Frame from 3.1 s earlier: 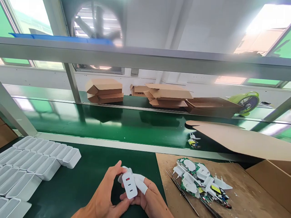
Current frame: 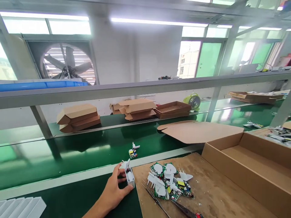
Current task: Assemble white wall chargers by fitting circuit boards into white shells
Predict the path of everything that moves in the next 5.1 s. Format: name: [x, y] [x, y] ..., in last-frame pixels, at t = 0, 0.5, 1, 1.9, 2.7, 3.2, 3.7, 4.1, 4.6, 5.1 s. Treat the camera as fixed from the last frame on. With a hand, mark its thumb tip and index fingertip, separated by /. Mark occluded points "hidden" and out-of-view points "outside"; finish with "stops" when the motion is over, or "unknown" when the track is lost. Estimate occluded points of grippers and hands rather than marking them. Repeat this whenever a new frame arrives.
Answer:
circuit board with white plug cap: [133, 153] [131, 153] [105, 188] [85, 215] hidden hidden [68, 186] [69, 184] [64, 182] [60, 194]
white charger shell: [35, 208] [35, 208] [35, 208] [93, 196] [96, 208] [95, 210] [95, 211] [94, 211] [94, 212] [102, 211]
left hand: [130, 188]/[124, 164] [129, 156]/[127, 150] [102, 195]/[102, 175] [88, 202]/[87, 207] [89, 214]/[89, 184] [89, 211]/[90, 186] [87, 215]/[89, 187] [86, 214]/[89, 187] [86, 216]/[89, 187] outside/[93, 186]

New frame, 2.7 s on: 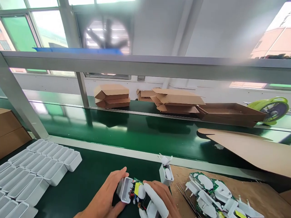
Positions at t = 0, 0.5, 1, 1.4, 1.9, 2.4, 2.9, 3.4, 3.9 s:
white charger shell: [125, 190] [125, 192] [125, 192] [125, 192] [125, 193] [131, 199] stops
left hand: [122, 196]/[126, 169] [123, 194]/[127, 173] [120, 195]/[127, 173] [120, 196]/[127, 173] [120, 197]/[127, 174] [124, 206]/[130, 174] [128, 208]/[123, 167] [127, 205]/[125, 172] [126, 198]/[126, 195]

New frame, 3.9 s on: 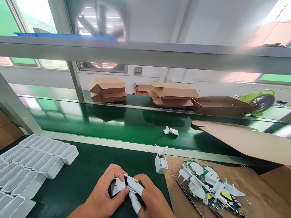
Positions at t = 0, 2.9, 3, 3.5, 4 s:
circuit board with white plug cap: [128, 182] [153, 160] stops
white charger shell: [129, 187] [151, 164] stops
circuit board with white plug cap: [171, 131] [129, 146] [122, 164] [129, 198] [136, 189]
white charger shell: [70, 154] [70, 154] [70, 154] [70, 154] [116, 168]
left hand: [124, 187]/[123, 184] [123, 140]/[120, 131] [121, 159]/[119, 146] [78, 161]/[82, 153] [114, 175]/[112, 180]
right hand: [136, 194]/[126, 185] [145, 188]/[139, 177] [152, 189]/[146, 177] [132, 198]/[130, 175] [145, 196]/[136, 174]

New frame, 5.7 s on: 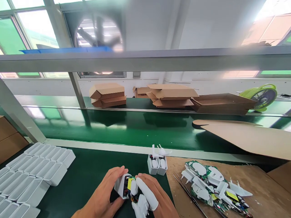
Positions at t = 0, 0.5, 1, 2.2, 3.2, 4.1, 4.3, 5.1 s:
circuit board with white plug cap: [131, 186] [131, 185] [131, 185] [128, 186] [129, 187] [131, 186] [131, 189] [130, 167]
white charger shell: [122, 186] [122, 187] [122, 187] [129, 193] [130, 192] [131, 192] [132, 195] [129, 171]
left hand: [120, 191]/[124, 170] [120, 193]/[124, 169] [121, 193]/[124, 170] [124, 197]/[118, 163] [121, 190]/[123, 181] [126, 202]/[122, 175] [126, 202]/[122, 178] [129, 178]/[124, 156]
right hand: [145, 204]/[136, 180] [144, 198]/[137, 177] [146, 201]/[136, 179] [140, 197]/[127, 188] [140, 206]/[129, 191] [135, 186]/[126, 186] [134, 189]/[126, 187] [167, 172]/[169, 157]

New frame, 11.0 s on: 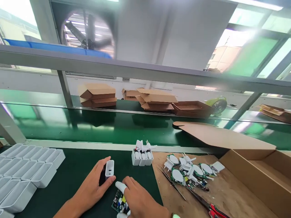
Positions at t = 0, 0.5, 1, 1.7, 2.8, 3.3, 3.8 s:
circuit board with white plug cap: [121, 202] [124, 183] [133, 168] [133, 167] [128, 173] stops
white charger shell: [110, 170] [111, 170] [115, 178] [119, 177] [116, 177] stops
left hand: [110, 173]/[111, 158] [110, 181]/[110, 156] [116, 195]/[114, 160] [116, 189]/[121, 168] [114, 180]/[121, 165] [114, 181]/[120, 166] [114, 182]/[120, 166]
right hand: [122, 215]/[119, 198] [131, 193]/[123, 176] [139, 177]/[136, 161] [136, 179]/[137, 161] [135, 185]/[130, 166] [137, 185]/[130, 166] [137, 187]/[128, 168]

